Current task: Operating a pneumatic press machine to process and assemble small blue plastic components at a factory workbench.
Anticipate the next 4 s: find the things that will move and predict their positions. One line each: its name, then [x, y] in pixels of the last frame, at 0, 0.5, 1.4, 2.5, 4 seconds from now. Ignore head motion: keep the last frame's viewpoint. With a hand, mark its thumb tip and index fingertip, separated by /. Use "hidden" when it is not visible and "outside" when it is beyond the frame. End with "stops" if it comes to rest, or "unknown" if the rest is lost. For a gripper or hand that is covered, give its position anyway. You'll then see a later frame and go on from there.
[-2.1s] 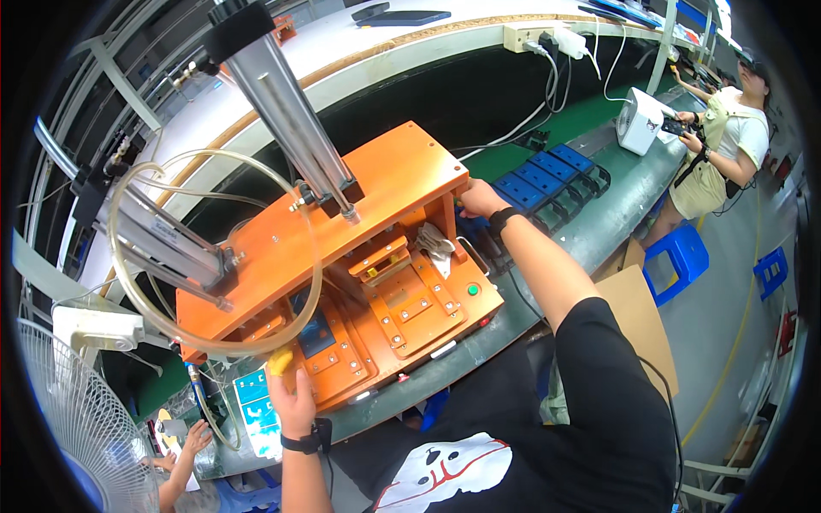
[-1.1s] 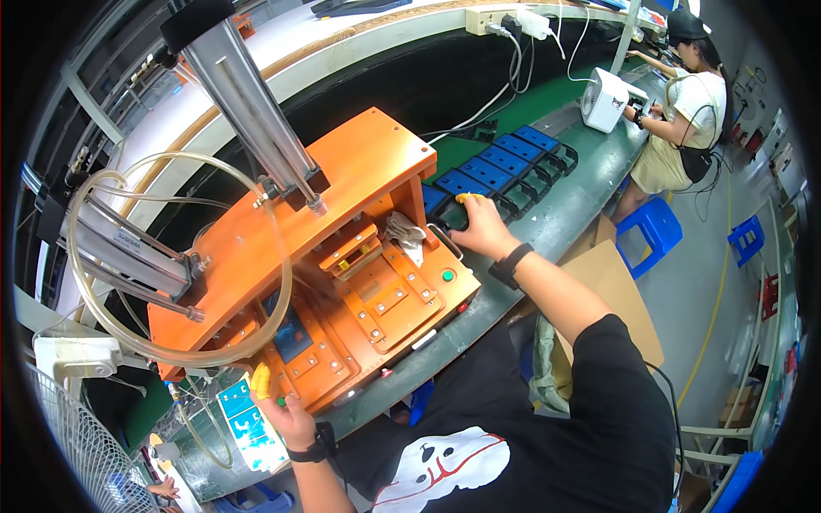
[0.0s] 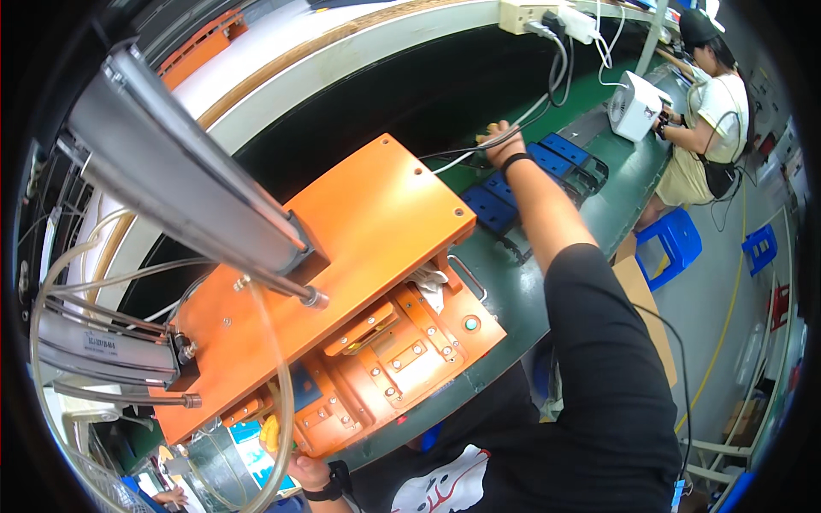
black plastic frame: [480, 154] [496, 168] outside [286, 428] [286, 428]
blue adhesive film: [271, 475] [271, 475] [271, 475] [282, 469] [361, 491]
left hand: [297, 462]/[272, 421] [308, 455]/[280, 416] [287, 469]/[280, 464] [313, 470]/[296, 467] [329, 496]/[320, 482]
right hand: [486, 144]/[485, 140] [517, 159]/[513, 154] [409, 504]/[386, 506] [337, 470]/[311, 462] [351, 457]/[333, 450]

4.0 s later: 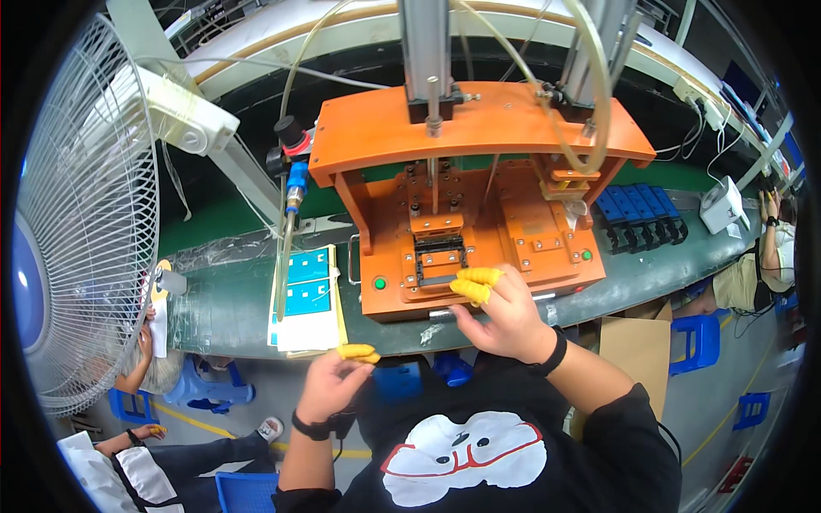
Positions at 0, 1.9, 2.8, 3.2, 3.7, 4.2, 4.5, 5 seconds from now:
black plastic frame with blue panel: [626, 217] [626, 217] [626, 217] [629, 206] [618, 181] [608, 157] [608, 157] hidden
black plastic frame with blue panel: [612, 219] [590, 189] [599, 167] hidden hidden hidden hidden hidden
blue adhesive film: [396, 381] [443, 225] stops
left hand: [366, 369]/[365, 350] [380, 287]/[373, 257] [401, 294]/[376, 261] [395, 292]/[376, 261] [389, 292]/[370, 263] [386, 290]/[365, 263] [390, 292]/[370, 264] [427, 288]/[402, 258]
right hand: [458, 311]/[458, 289] [576, 189]/[582, 180] [587, 177]/[588, 175] [623, 222]/[640, 211] [618, 205]/[622, 212] [610, 169]/[612, 167] [639, 231]/[654, 223] [640, 243]/[641, 244]

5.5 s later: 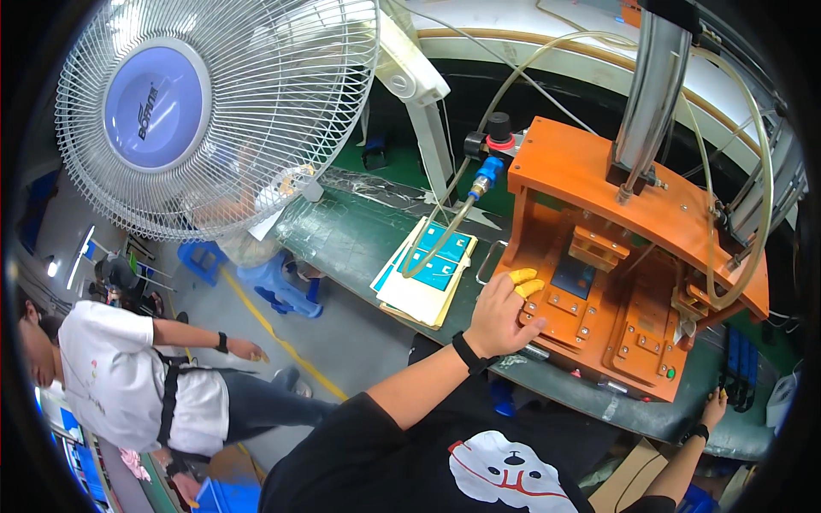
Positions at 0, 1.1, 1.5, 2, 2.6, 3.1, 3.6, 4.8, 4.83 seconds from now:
black plastic frame with blue panel: [729, 367] [734, 296] [725, 284] hidden hidden hidden hidden hidden hidden
black plastic frame: hidden [763, 327] [758, 321] [752, 314] [758, 317] [740, 460] [724, 460] [569, 272] [570, 270]
left hand: [543, 319]/[538, 284] [496, 291]/[498, 264] [509, 297]/[504, 275] [527, 309]/[518, 270] [524, 307]/[520, 269] [527, 302]/[527, 269] [522, 318]/[533, 279] [421, 293]/[413, 273] [426, 297]/[418, 275]
right hand: [720, 387]/[718, 388] [731, 321]/[730, 324] [733, 302]/[733, 305] [746, 334]/[746, 332] [755, 327]/[758, 321] unknown

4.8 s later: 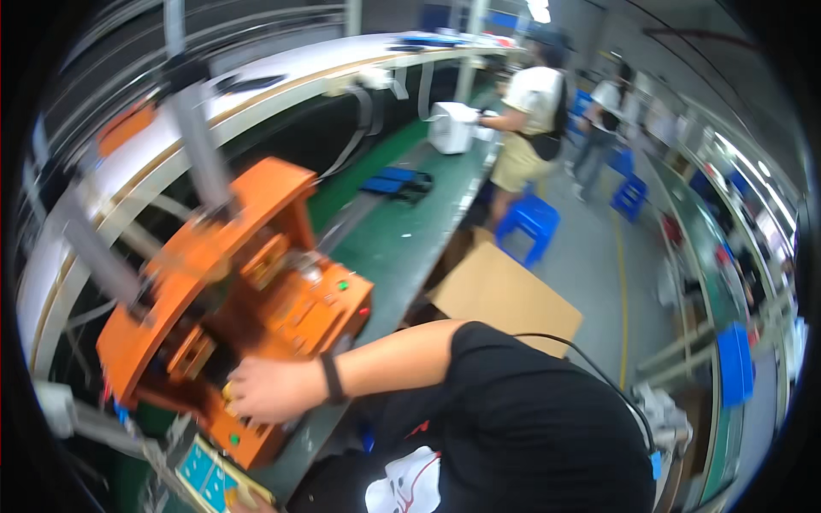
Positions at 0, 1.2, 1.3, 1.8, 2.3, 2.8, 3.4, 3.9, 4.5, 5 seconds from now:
black plastic frame: [223, 367] [243, 365] [243, 365] [243, 365] [243, 365] [243, 365] [243, 365] [257, 359] [439, 242] [367, 200]
blue adhesive film: [218, 487] [237, 494] [239, 495] [265, 495] [259, 500] [213, 506] outside [271, 418] [231, 341] [237, 344]
yellow backing sheet with blue films: [218, 485] [237, 495] [239, 496] [264, 495] [260, 497] [242, 483] [239, 473] stops
left hand: [251, 487]/[229, 488] [277, 512]/[268, 509] [281, 512]/[271, 509] [309, 507]/[300, 504] [292, 497]/[279, 496] outside outside [239, 416]/[228, 400] [200, 346]/[191, 329] [196, 363]/[188, 357]
right hand: [262, 420]/[254, 407] [292, 481]/[257, 455] [277, 477]/[246, 448] [294, 484]/[293, 484] [298, 493]/[294, 494] [261, 484]/[266, 486] [295, 471]/[279, 455] [315, 332]/[312, 326] [489, 258]/[482, 259] [391, 217]/[386, 220]

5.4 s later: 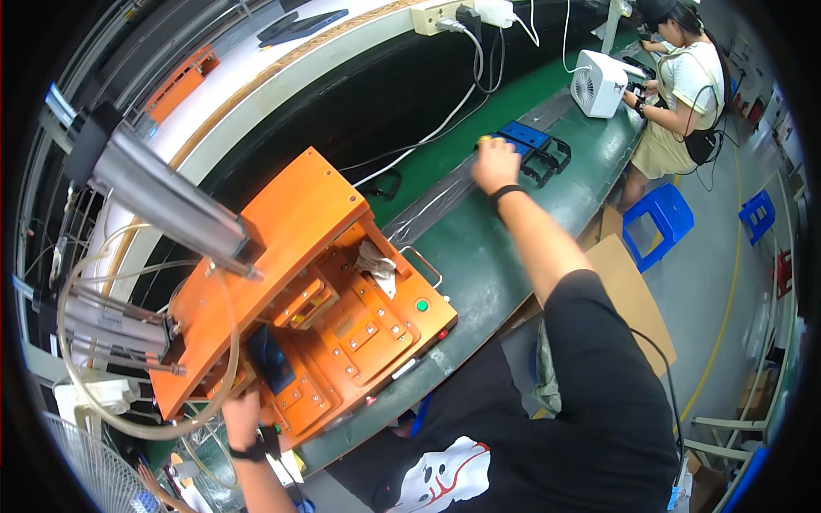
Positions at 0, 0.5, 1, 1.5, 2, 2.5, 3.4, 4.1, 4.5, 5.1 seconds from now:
black plastic frame with blue panel: [535, 141] [535, 141] [535, 141] [514, 128] [482, 120] [448, 139] hidden hidden hidden hidden
black plastic frame with blue panel: [520, 154] [463, 151] hidden hidden hidden hidden hidden hidden hidden hidden
left hand: [259, 388]/[249, 376] [267, 436]/[247, 412] [271, 442]/[252, 413] [268, 441]/[255, 410] [265, 448]/[256, 416] [271, 447]/[258, 417] [266, 403]/[260, 390] [269, 405]/[257, 387] [260, 417]/[250, 397] [264, 422]/[255, 402]
right hand: [486, 160]/[489, 149] [489, 172]/[497, 166] [495, 142]/[509, 125] [536, 157]/[536, 157] [486, 144]/[496, 139] [448, 160]/[465, 145] [460, 285]/[471, 252] [468, 290]/[475, 261] [462, 299]/[471, 269] [470, 278]/[481, 246]

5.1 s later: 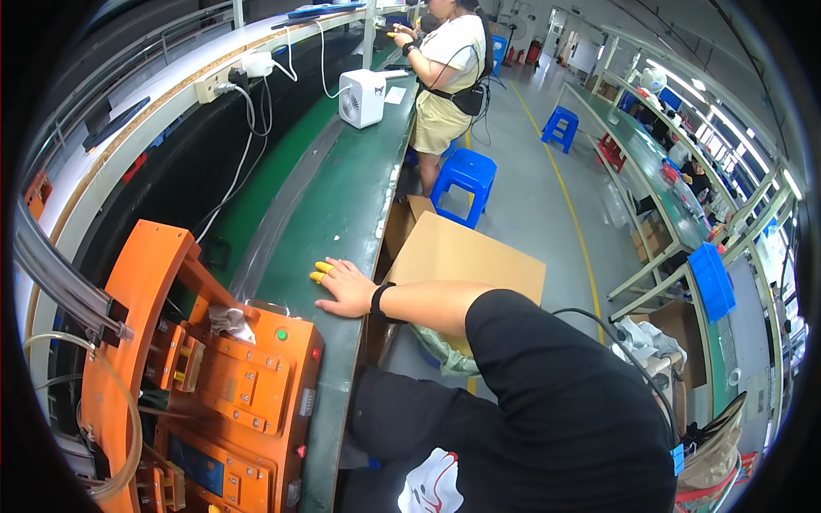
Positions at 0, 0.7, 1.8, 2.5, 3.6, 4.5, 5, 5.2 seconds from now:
left hand: outside/[214, 510] outside [285, 493]/[235, 503] unknown
right hand: [320, 306]/[315, 276] [324, 295]/[324, 273] [335, 287]/[333, 267] [337, 287]/[336, 267] [334, 291]/[334, 272] stops

